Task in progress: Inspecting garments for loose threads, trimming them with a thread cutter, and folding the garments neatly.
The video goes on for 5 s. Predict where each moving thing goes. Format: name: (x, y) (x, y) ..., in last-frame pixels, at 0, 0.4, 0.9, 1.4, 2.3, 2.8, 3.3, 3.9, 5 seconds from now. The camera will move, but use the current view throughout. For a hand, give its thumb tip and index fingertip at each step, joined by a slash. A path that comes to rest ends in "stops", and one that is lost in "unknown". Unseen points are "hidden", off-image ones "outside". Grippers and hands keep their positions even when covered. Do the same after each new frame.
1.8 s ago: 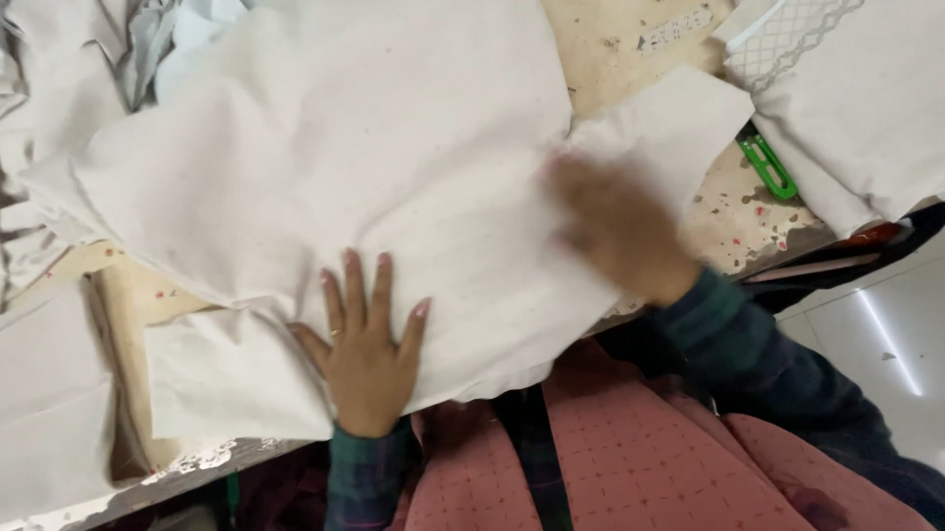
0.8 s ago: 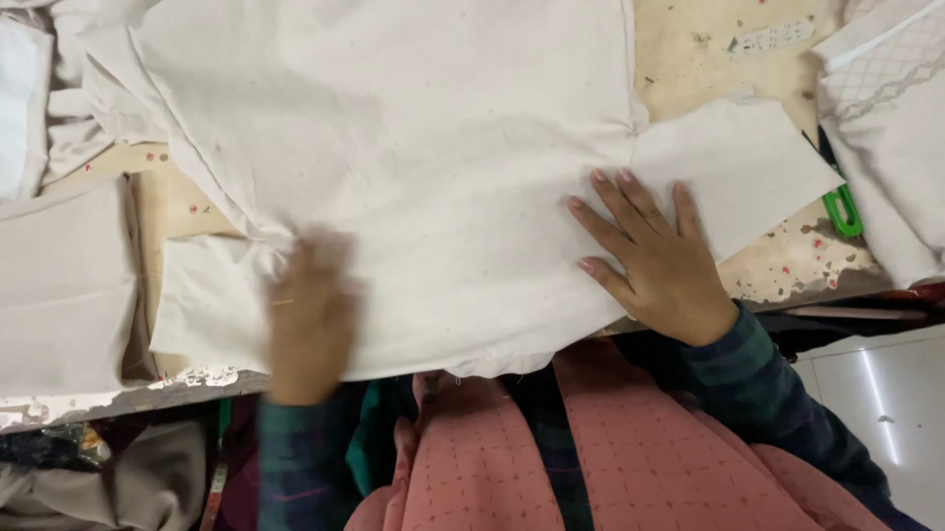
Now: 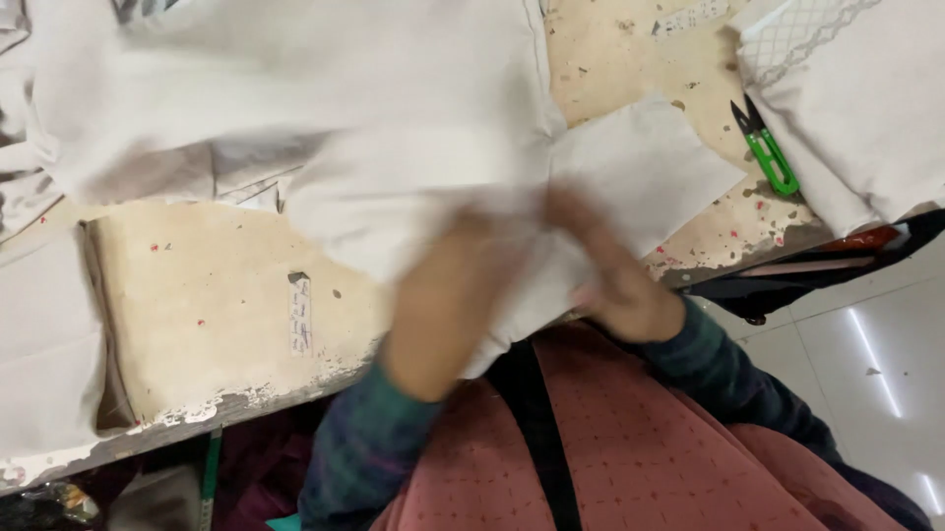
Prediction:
cream short-sleeved blouse: (443, 155) (518, 180) (489, 184) (472, 188) (475, 179) (478, 175) (473, 173) (468, 168) (481, 168)
left hand: (458, 287)/(463, 244) (480, 320)/(494, 259) (471, 321)/(434, 272) (463, 304)/(435, 261) (466, 300)/(426, 269) (461, 289)/(480, 260) (460, 276)/(467, 257) (472, 306)/(478, 313) (457, 298)/(459, 304)
right hand: (571, 284)/(565, 198) (692, 157)/(751, 105) (570, 215)/(581, 153) (546, 165)/(589, 80) (499, 279)/(488, 251) (468, 118)/(476, 122) (474, 116)/(482, 120) (487, 277)/(472, 276) (573, 234)/(570, 237)

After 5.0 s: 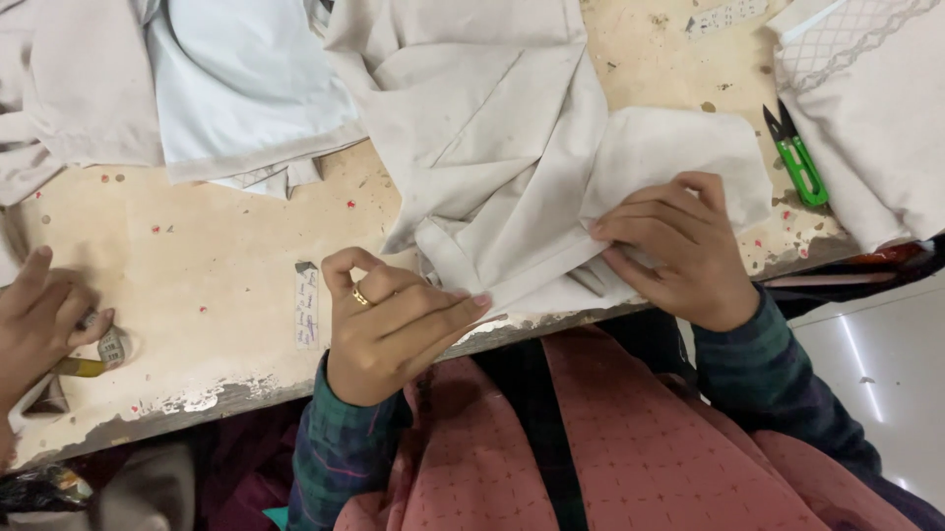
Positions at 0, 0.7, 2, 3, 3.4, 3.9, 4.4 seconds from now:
cream short-sleeved blouse: (509, 162) (509, 153) (515, 152) (497, 167) (490, 197) (489, 200) (481, 191)
left hand: (481, 298)/(482, 305) (485, 267)/(464, 245) (460, 251)/(446, 223) (441, 301)/(443, 315) (403, 333)/(409, 348) (407, 334)/(417, 341) (417, 328)/(415, 333)
right hand: (598, 236)/(596, 238) (629, 253)/(621, 258) (601, 251)/(644, 276) (692, 303)/(682, 300) (720, 333)/(743, 322) (712, 284)/(706, 281) (727, 256)/(731, 244)

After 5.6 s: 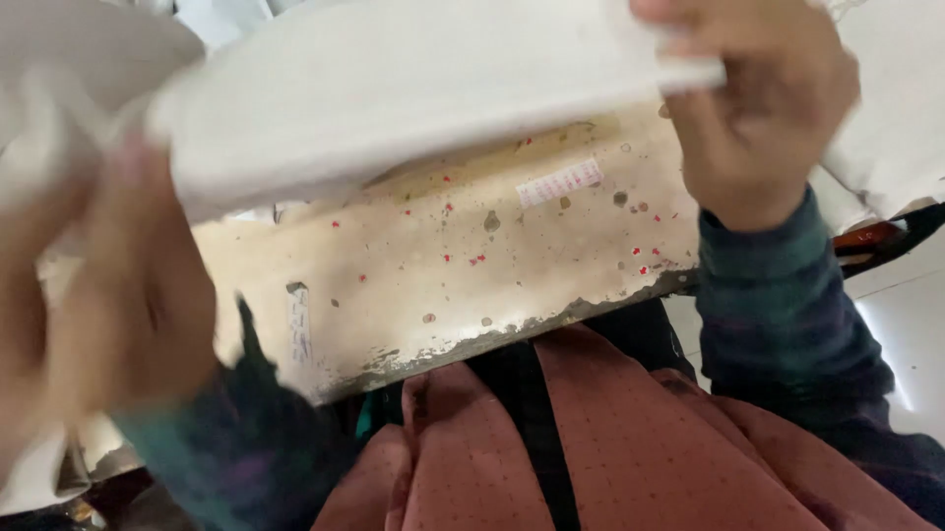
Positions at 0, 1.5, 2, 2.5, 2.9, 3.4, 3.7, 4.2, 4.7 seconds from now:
cream short-sleeved blouse: (399, 96) (442, 178) (439, 168) (430, 174) (425, 185) (420, 182) (435, 155) (415, 156) (431, 168)
left hand: (197, 190)/(180, 167) (508, 241)/(509, 228) (519, 255)/(502, 233) (488, 247)/(498, 230) (470, 245)/(476, 256) (467, 226)/(472, 244) (474, 230)/(488, 209) (576, 163)/(567, 166) (567, 147)/(557, 150)
right hand: (672, 71)/(666, 63) (596, 207)/(591, 192) (617, 228)/(606, 211) (655, 236)/(645, 230) (654, 238)/(646, 230) (637, 221)/(639, 208) (616, 197)/(619, 181) (623, 216)/(619, 157) (672, 205)/(639, 196)

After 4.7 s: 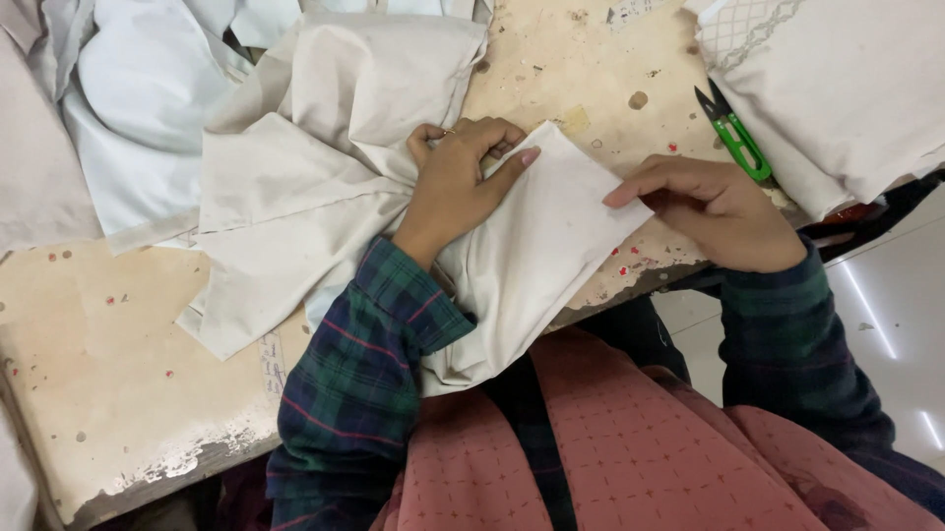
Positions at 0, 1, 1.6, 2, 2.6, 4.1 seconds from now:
cream short-sleeved blouse: (391, 184) (373, 223) (385, 223) (371, 223) (364, 224) (372, 236)
left hand: (533, 152)/(524, 154) (447, 370)/(439, 362) (429, 367)/(408, 335) (320, 346)/(319, 335) (374, 359)/(365, 348) (368, 389)/(356, 362)
right hand: (648, 205)/(613, 199) (620, 139)/(629, 121) (672, 134)/(673, 131) (634, 217)/(643, 201) (655, 178)/(653, 170) (498, 296)/(511, 300)

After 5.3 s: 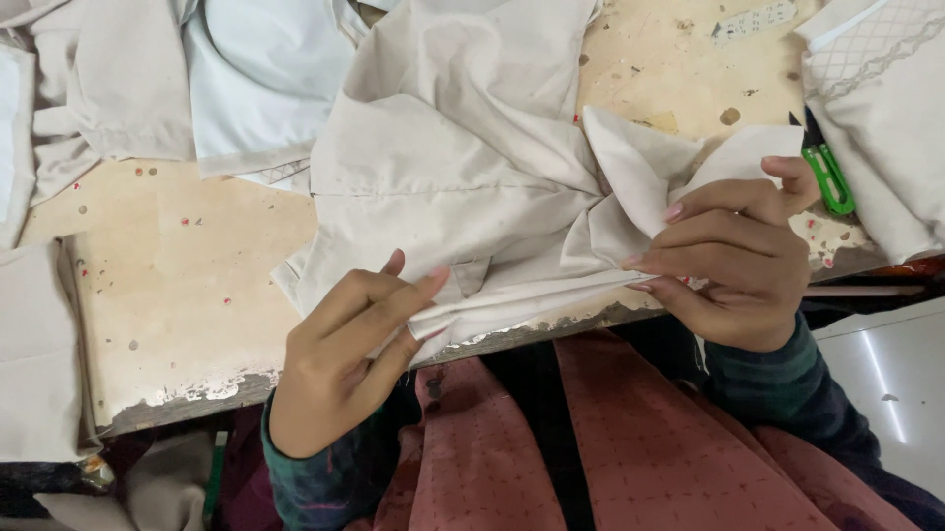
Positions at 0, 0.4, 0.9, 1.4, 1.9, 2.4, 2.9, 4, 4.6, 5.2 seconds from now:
cream short-sleeved blouse: (495, 184) (501, 182) (500, 183) (502, 182) (502, 171) (511, 166) (518, 201) (530, 222) (523, 219) (515, 222)
left hand: (414, 319)/(434, 279) (396, 313)/(434, 301) (401, 320)/(429, 307) (402, 315)/(426, 304) (447, 280)/(445, 248) (575, 285)/(577, 282) (510, 359)/(524, 350) (434, 364)/(443, 373) (417, 352)/(426, 357) (405, 348)/(415, 353)
right hand: (642, 261)/(639, 271) (645, 248)/(631, 270) (652, 247)/(633, 263) (656, 240)/(626, 261) (601, 254)/(590, 260) (604, 270)/(623, 282) (645, 338)/(643, 318) (724, 305)/(792, 284) (745, 302)/(746, 280) (739, 289)/(753, 286)

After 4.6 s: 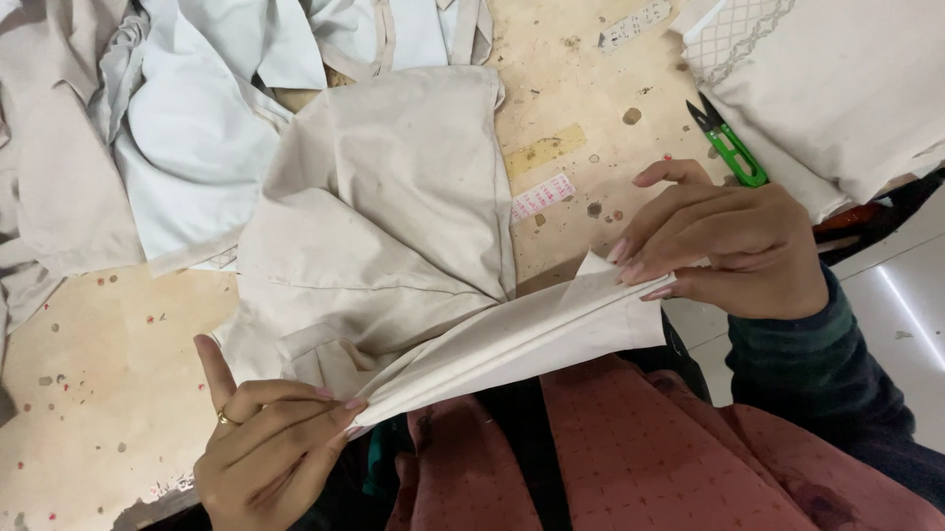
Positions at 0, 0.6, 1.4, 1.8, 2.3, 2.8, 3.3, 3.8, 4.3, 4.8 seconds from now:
cream short-sleeved blouse: (421, 265) (417, 269) (407, 264) (407, 264) (410, 257) (420, 261) (393, 251) (384, 242) (383, 246) (377, 251)
left hand: (348, 410)/(358, 413) (341, 407)/(350, 410) (318, 376)/(325, 383) (312, 372)/(319, 376) (319, 375)/(329, 381) (328, 388)/(341, 392) (389, 376)/(391, 379) (457, 351)/(457, 353) (428, 368)/(406, 350) (360, 401)/(358, 383)
right hand: (646, 299)/(639, 280) (639, 287)/(648, 284) (649, 306)/(635, 332) (608, 298)/(576, 280) (612, 256)/(603, 246) (644, 263)/(641, 261) (659, 199)/(664, 189) (522, 361)/(474, 321) (511, 321)/(497, 318) (540, 292)/(530, 286)

